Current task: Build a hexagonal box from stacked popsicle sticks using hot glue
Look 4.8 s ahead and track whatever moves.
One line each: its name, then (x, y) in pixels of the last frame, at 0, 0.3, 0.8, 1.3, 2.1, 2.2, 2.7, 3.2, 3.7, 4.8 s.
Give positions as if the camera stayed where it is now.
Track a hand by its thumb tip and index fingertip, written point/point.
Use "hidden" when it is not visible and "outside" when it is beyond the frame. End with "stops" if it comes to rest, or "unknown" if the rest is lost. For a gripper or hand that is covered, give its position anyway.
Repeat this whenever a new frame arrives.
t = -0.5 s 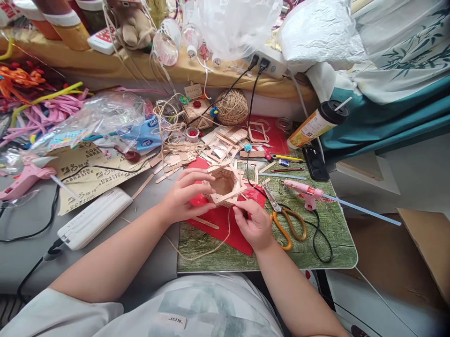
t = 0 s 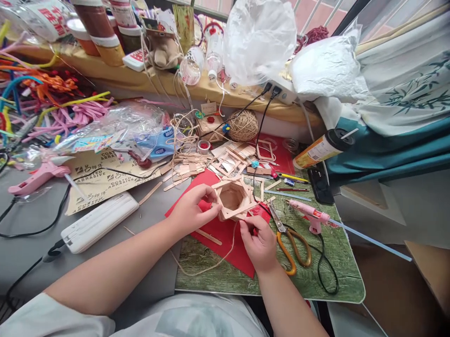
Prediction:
stacked popsicle stick box: (233, 198) (234, 197) (237, 193) (235, 195) (235, 194) (235, 194) (236, 195) (234, 195) (234, 196) (235, 189)
length of jute twine: (207, 270) (209, 267) (212, 257) stops
left hand: (219, 205)/(214, 201) (214, 204)/(215, 200) (217, 202)/(213, 196) (210, 206)/(211, 202) (217, 202)/(215, 197) (217, 202)/(215, 198) (218, 203)/(215, 200) (212, 194)/(210, 192) (213, 194)/(211, 194) (217, 198)/(215, 182)
right hand: (242, 224)/(243, 220) (243, 223)/(245, 219) (250, 215)/(253, 211) (251, 214)/(253, 210) (251, 215)/(252, 210) (251, 215)/(252, 210) (251, 215)/(253, 209) (251, 215)/(252, 210) (250, 216)/(252, 210) (246, 219)/(247, 208)

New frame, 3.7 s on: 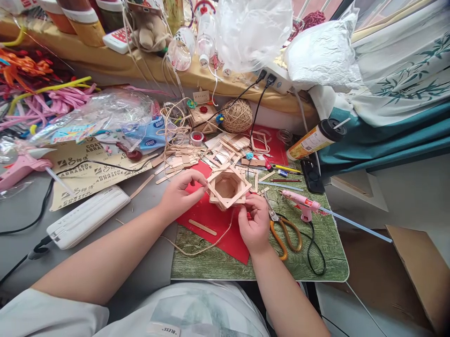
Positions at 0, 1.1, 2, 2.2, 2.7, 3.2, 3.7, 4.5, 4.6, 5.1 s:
stacked popsicle stick box: (228, 188) (229, 182) (229, 183) (229, 182) (227, 178) (230, 178) (228, 179) (217, 176) stops
length of jute twine: (206, 249) (206, 249) (205, 249) (205, 249) (208, 235) (209, 231) stops
left hand: (206, 186)/(205, 187) (211, 191)/(208, 175) (215, 195)/(210, 186) (215, 196)/(210, 187) (209, 189)/(207, 187) (227, 201)/(233, 187) (222, 193)/(229, 183) (205, 193)/(201, 172) stops
right hand: (243, 208)/(246, 202) (239, 211)/(241, 200) (240, 211)/(240, 201) (241, 211)/(243, 199) (241, 204)/(245, 195) (236, 210)/(232, 201) (237, 212)/(231, 204) (235, 214)/(230, 215) (234, 214)/(229, 214) (235, 216)/(228, 211)

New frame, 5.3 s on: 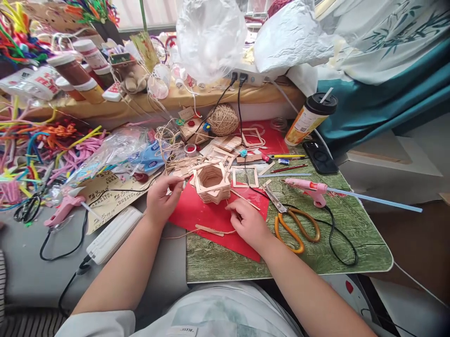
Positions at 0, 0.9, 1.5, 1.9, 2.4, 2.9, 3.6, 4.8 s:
stacked popsicle stick box: (212, 182) (215, 182) (216, 181) (220, 187) (220, 191) (219, 190) (216, 191) (214, 187)
left hand: (181, 185)/(182, 181) (192, 194)/(199, 189) (196, 191)/(194, 171) (202, 203)/(199, 180) (198, 196)/(199, 189) (200, 197)/(199, 189) (201, 209)/(206, 202) (204, 207)/(210, 199)
right hand: (236, 214)/(226, 212) (234, 214)/(224, 201) (234, 214)/(227, 204) (232, 212)/(231, 200) (231, 209)/(232, 195) (232, 209)/(232, 196) (232, 208)/(231, 198) (232, 210)/(229, 200)

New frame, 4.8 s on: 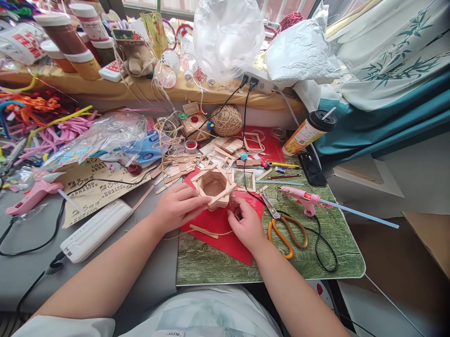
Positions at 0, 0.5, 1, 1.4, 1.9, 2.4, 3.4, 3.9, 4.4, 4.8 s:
stacked popsicle stick box: (214, 187) (215, 183) (215, 184) (214, 184) (215, 184) (219, 192) (224, 191) (224, 190) (221, 190) (217, 186)
orange-handled scissors: (281, 225) (281, 225) (281, 225) (281, 225) (276, 221) (280, 225) (240, 270) (234, 256) (262, 249) (281, 232)
left hand: (203, 207)/(211, 200) (200, 198)/(207, 191) (196, 195)/(203, 190) (197, 195)/(199, 190) (192, 189)/(201, 179) (201, 201)/(204, 197) (213, 205)/(214, 203) (213, 206)/(215, 204) (205, 200)/(207, 197) (202, 198)/(207, 185)
right hand: (230, 213)/(227, 203) (229, 213)/(226, 208) (228, 213)/(226, 209) (228, 213)/(226, 210) (279, 232)/(275, 217) (287, 244)/(291, 226) (254, 289)/(225, 274) (233, 252)/(224, 260) (254, 252)/(252, 248) (286, 241)/(289, 239)

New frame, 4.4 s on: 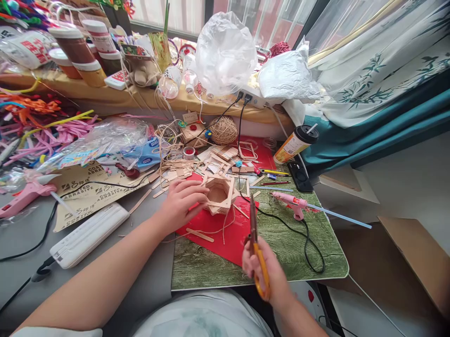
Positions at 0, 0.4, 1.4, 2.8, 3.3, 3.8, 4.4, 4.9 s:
orange-handled scissors: (256, 250) (274, 235) hidden (278, 239) stops
left hand: (203, 203)/(205, 201) (200, 202)/(205, 189) (203, 203)/(210, 197) (199, 194)/(201, 182) (209, 202)/(211, 183) (197, 188)/(198, 188) (198, 191)/(202, 189) (201, 191)/(203, 191)
right hand: (249, 252)/(247, 250) (278, 243)/(280, 242) (234, 192)/(229, 193) (232, 225)/(230, 212) (234, 224)/(229, 208) (234, 226)/(228, 216) (232, 226)/(225, 219) (234, 225)/(228, 217)

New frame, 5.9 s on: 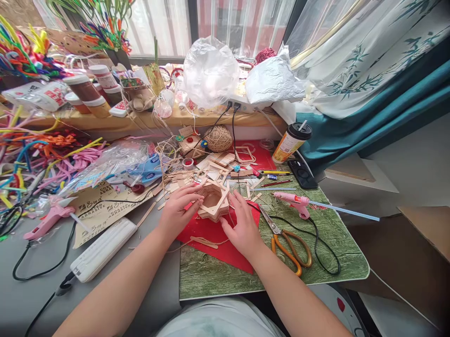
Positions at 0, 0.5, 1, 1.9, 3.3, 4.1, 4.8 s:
length of jute twine: (215, 243) (215, 243) (215, 243) (215, 243) (217, 244) (222, 248) (225, 255)
left hand: (200, 202)/(204, 199) (205, 204)/(207, 206) (207, 203)/(207, 205) (214, 198)/(212, 204) (219, 200)/(212, 210) stops
right hand: (225, 218)/(229, 194) (225, 217)/(221, 195) (221, 218)/(219, 195) (220, 219)/(219, 196) (228, 219)/(230, 219) (233, 230)/(234, 238) (236, 235)/(240, 247)

